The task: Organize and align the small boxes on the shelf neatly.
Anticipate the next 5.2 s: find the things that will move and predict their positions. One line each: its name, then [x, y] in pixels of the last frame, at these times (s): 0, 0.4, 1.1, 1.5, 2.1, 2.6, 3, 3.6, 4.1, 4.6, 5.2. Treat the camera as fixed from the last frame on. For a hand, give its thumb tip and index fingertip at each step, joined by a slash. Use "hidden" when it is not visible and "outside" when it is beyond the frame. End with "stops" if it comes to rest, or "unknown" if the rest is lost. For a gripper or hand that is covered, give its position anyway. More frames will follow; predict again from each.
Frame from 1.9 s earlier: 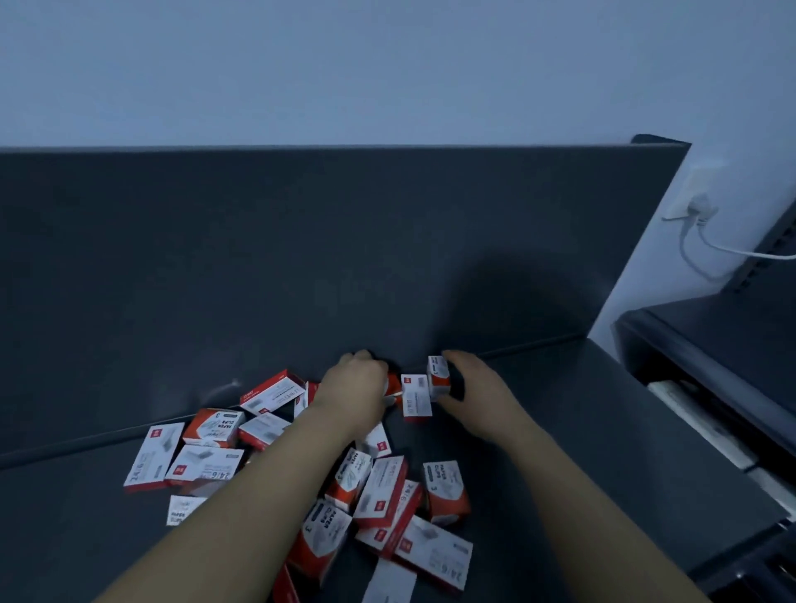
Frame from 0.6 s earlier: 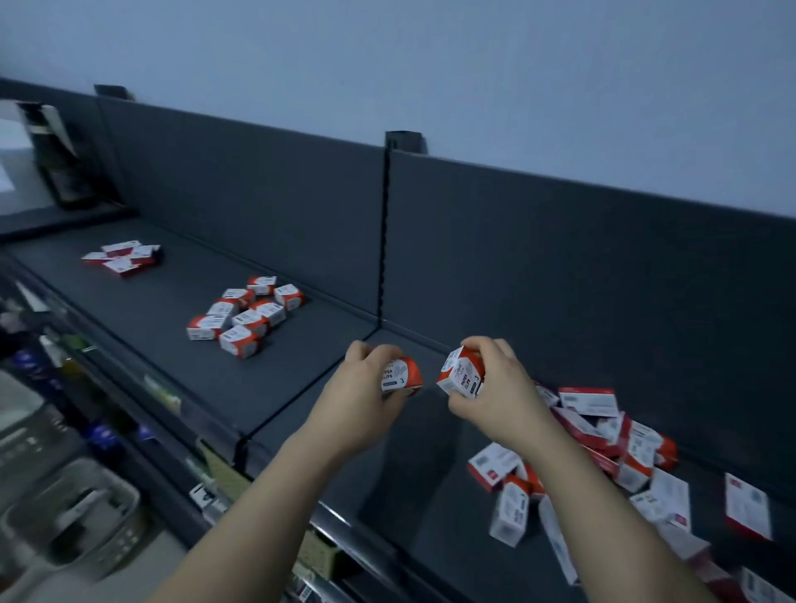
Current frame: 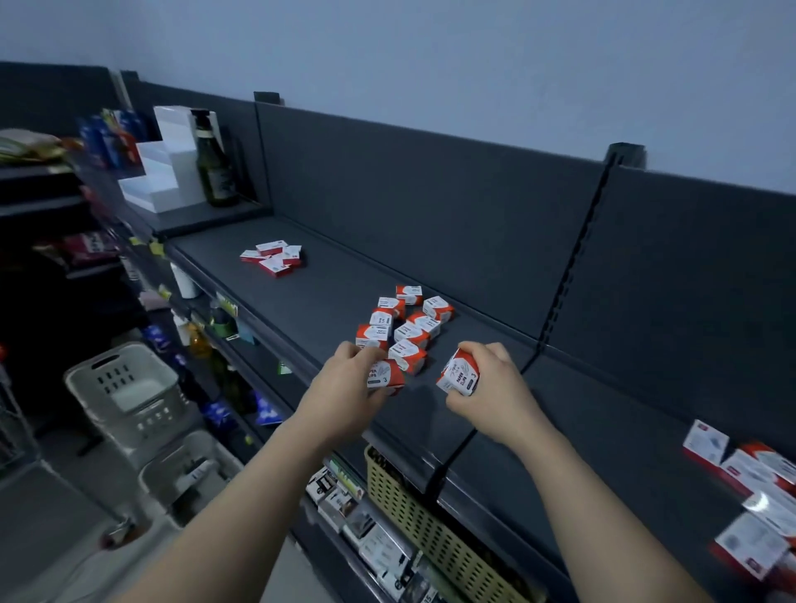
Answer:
orange and white paper clip box: [384, 374] [370, 354] [368, 325] [359, 326] stops
orange and white paper clip box: [458, 373] [443, 350] [438, 338] stops
orange and white paper clip box: outside outside outside outside outside outside outside outside outside [754, 477] [384, 354]
orange and white paper clip box: outside outside outside outside outside outside outside outside outside outside [466, 359]
left hand: [394, 381]/[392, 345] [381, 357]/[376, 333] [373, 325]/[375, 304] [417, 317]/[428, 298] [606, 414]/[624, 390] outside outside outside outside [784, 516]/[763, 457] [403, 374]/[393, 327]
right hand: [451, 389]/[457, 343] [435, 362]/[444, 324] [426, 338]/[438, 318] [460, 347]/[484, 322] [679, 500]/[702, 469] outside outside outside outside outside [457, 374]/[473, 337]

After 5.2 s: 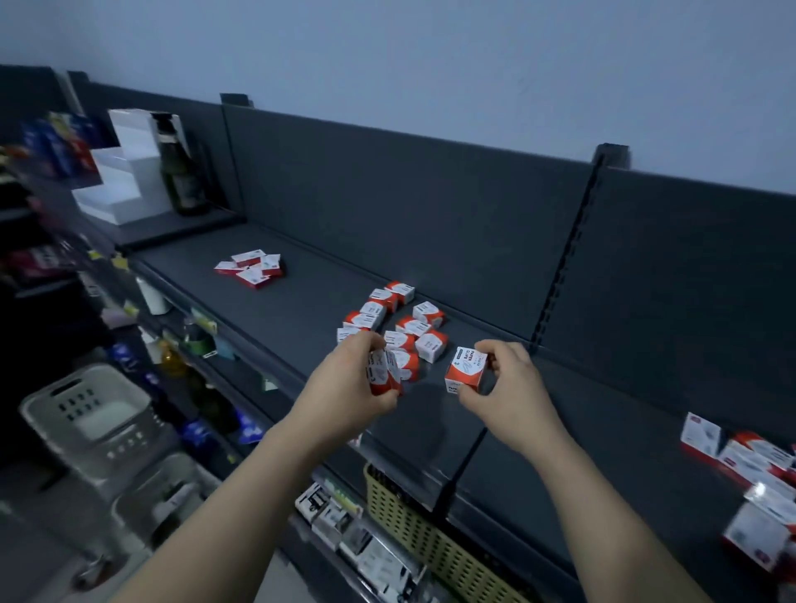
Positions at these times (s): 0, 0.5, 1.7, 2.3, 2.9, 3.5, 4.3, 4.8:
orange and white paper clip box: [382, 370] [350, 308] hidden [392, 311] stops
orange and white paper clip box: [466, 369] [408, 324] [420, 308] stops
flat red and white staple box: outside outside outside outside outside outside outside [747, 455]
left hand: [403, 390]/[389, 340] [358, 324]/[356, 286] [400, 297]/[411, 280] [549, 398]/[570, 375] outside outside outside [784, 494]/[761, 414]
right hand: [458, 386]/[471, 346] [401, 336]/[412, 307] [427, 322]/[448, 301] [590, 465]/[634, 441] outside outside outside [791, 497]/outside

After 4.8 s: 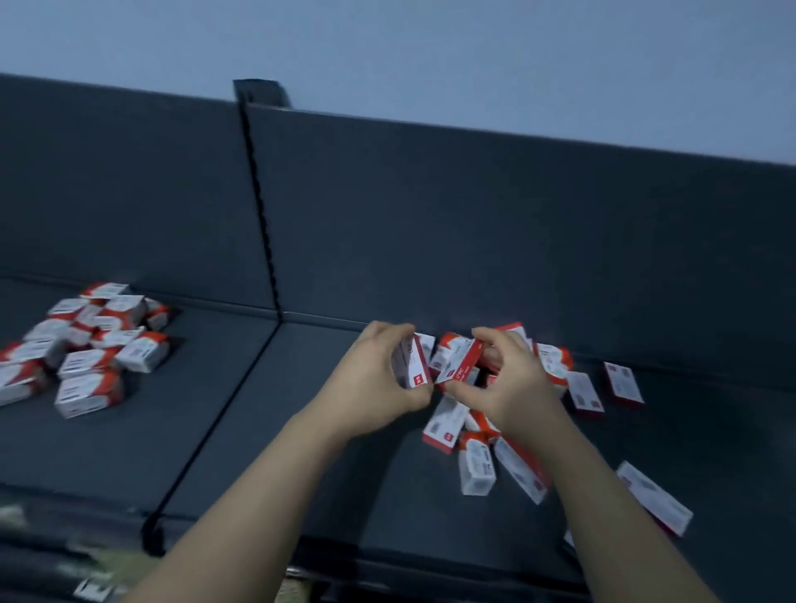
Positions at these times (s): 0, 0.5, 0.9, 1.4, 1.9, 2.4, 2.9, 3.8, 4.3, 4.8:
flat red and white staple box: [414, 362] [67, 372] outside outside outside outside outside stops
flat red and white staple box: [459, 361] [147, 358] outside outside outside outside hidden hidden hidden hidden
left hand: [433, 386]/[419, 323] [55, 397]/[50, 322] outside outside outside outside outside [26, 382]/[80, 358] [289, 513]/[307, 487] [497, 464]/[509, 448]
right hand: [444, 384]/[468, 328] [104, 384]/[152, 315] outside outside outside outside outside [64, 435]/[134, 400] outside/[425, 574] [559, 555]/[579, 522]

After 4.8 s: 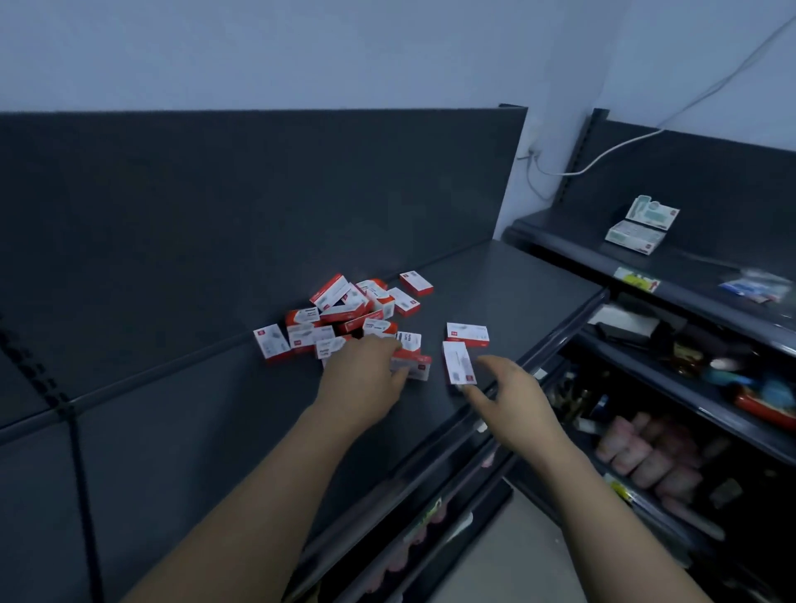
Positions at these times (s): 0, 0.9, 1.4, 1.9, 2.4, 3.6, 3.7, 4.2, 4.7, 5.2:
long red and white staple box: [412, 364] [417, 358] [417, 359] [366, 325] [36, 523] hidden hidden hidden hidden hidden
long red and white staple box: [458, 363] [450, 351] [447, 354] [406, 321] [154, 444] hidden hidden hidden hidden hidden
left hand: [407, 362]/[404, 350] [425, 353]/[421, 344] [419, 354]/[417, 347] [364, 324]/[360, 323] [18, 526]/[8, 529] unknown
right hand: [466, 382]/[462, 360] [444, 378]/[440, 337] [453, 375]/[440, 322] [406, 351]/[400, 296] [162, 495]/[128, 417] unknown

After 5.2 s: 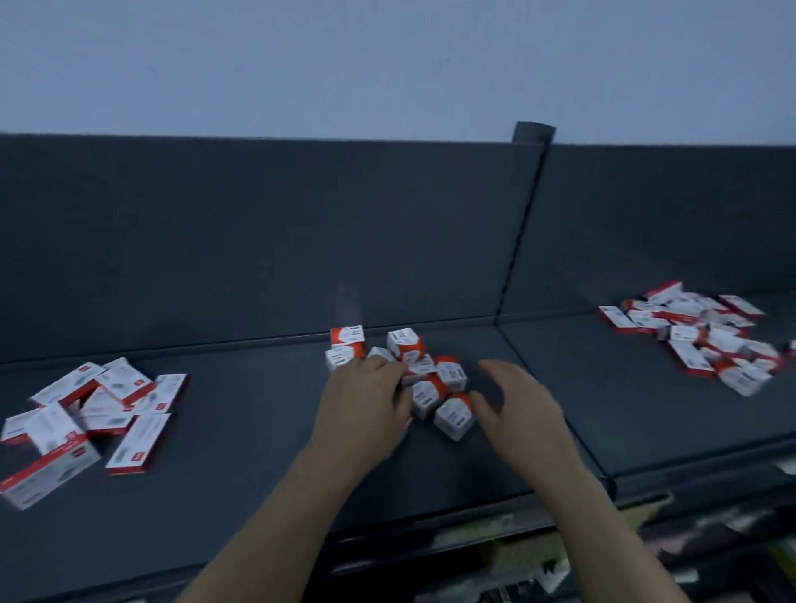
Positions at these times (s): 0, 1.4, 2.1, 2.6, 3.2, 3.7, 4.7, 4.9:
flat red and white staple box: [740, 316] [740, 316] [750, 316] [764, 314] [713, 306] [590, 398] [73, 509] outside
flat red and white staple box: outside outside outside outside [753, 297] [623, 356] [214, 415] [154, 413]
left hand: [411, 378]/[411, 365] [777, 315]/[764, 311] [772, 325]/[739, 302] [774, 327]/[751, 297] [719, 324]/[680, 281] [595, 407]/[533, 355] [106, 505]/[4, 479] [29, 475]/outside
right hand: [472, 388]/[478, 357] outside outside/[795, 321] outside [734, 311]/[737, 294] [608, 372]/[589, 346] [217, 424]/[202, 399] [164, 422]/[159, 392]

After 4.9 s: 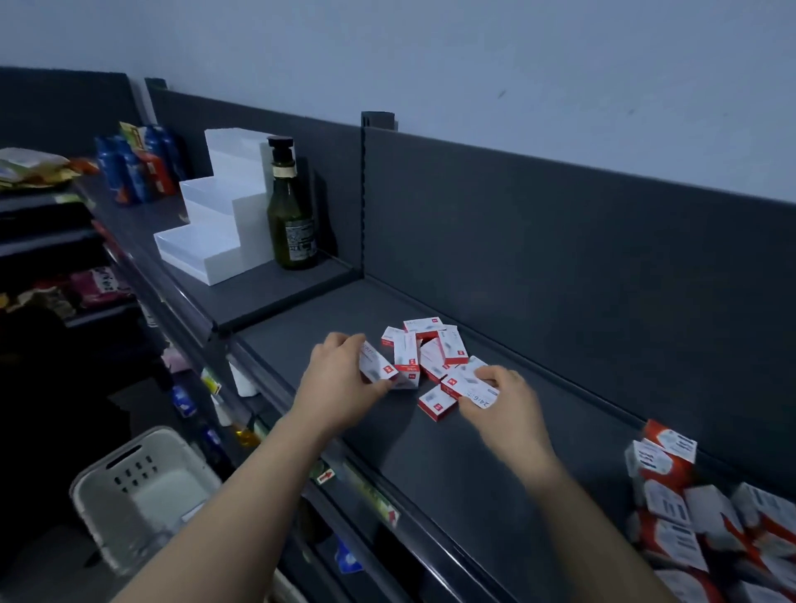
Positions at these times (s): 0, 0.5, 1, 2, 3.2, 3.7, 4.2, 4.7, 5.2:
flat red and white staple box: [376, 362] [373, 343] [395, 333] [375, 355] stops
flat red and white staple box: [470, 387] [444, 369] [457, 367] [437, 368] stops
left hand: [392, 373]/[364, 327] [380, 348]/[371, 318] [404, 331]/[398, 313] outside/[735, 580] unknown
right hand: [466, 396]/[473, 371] [436, 376]/[443, 365] [450, 361]/[450, 354] outside unknown

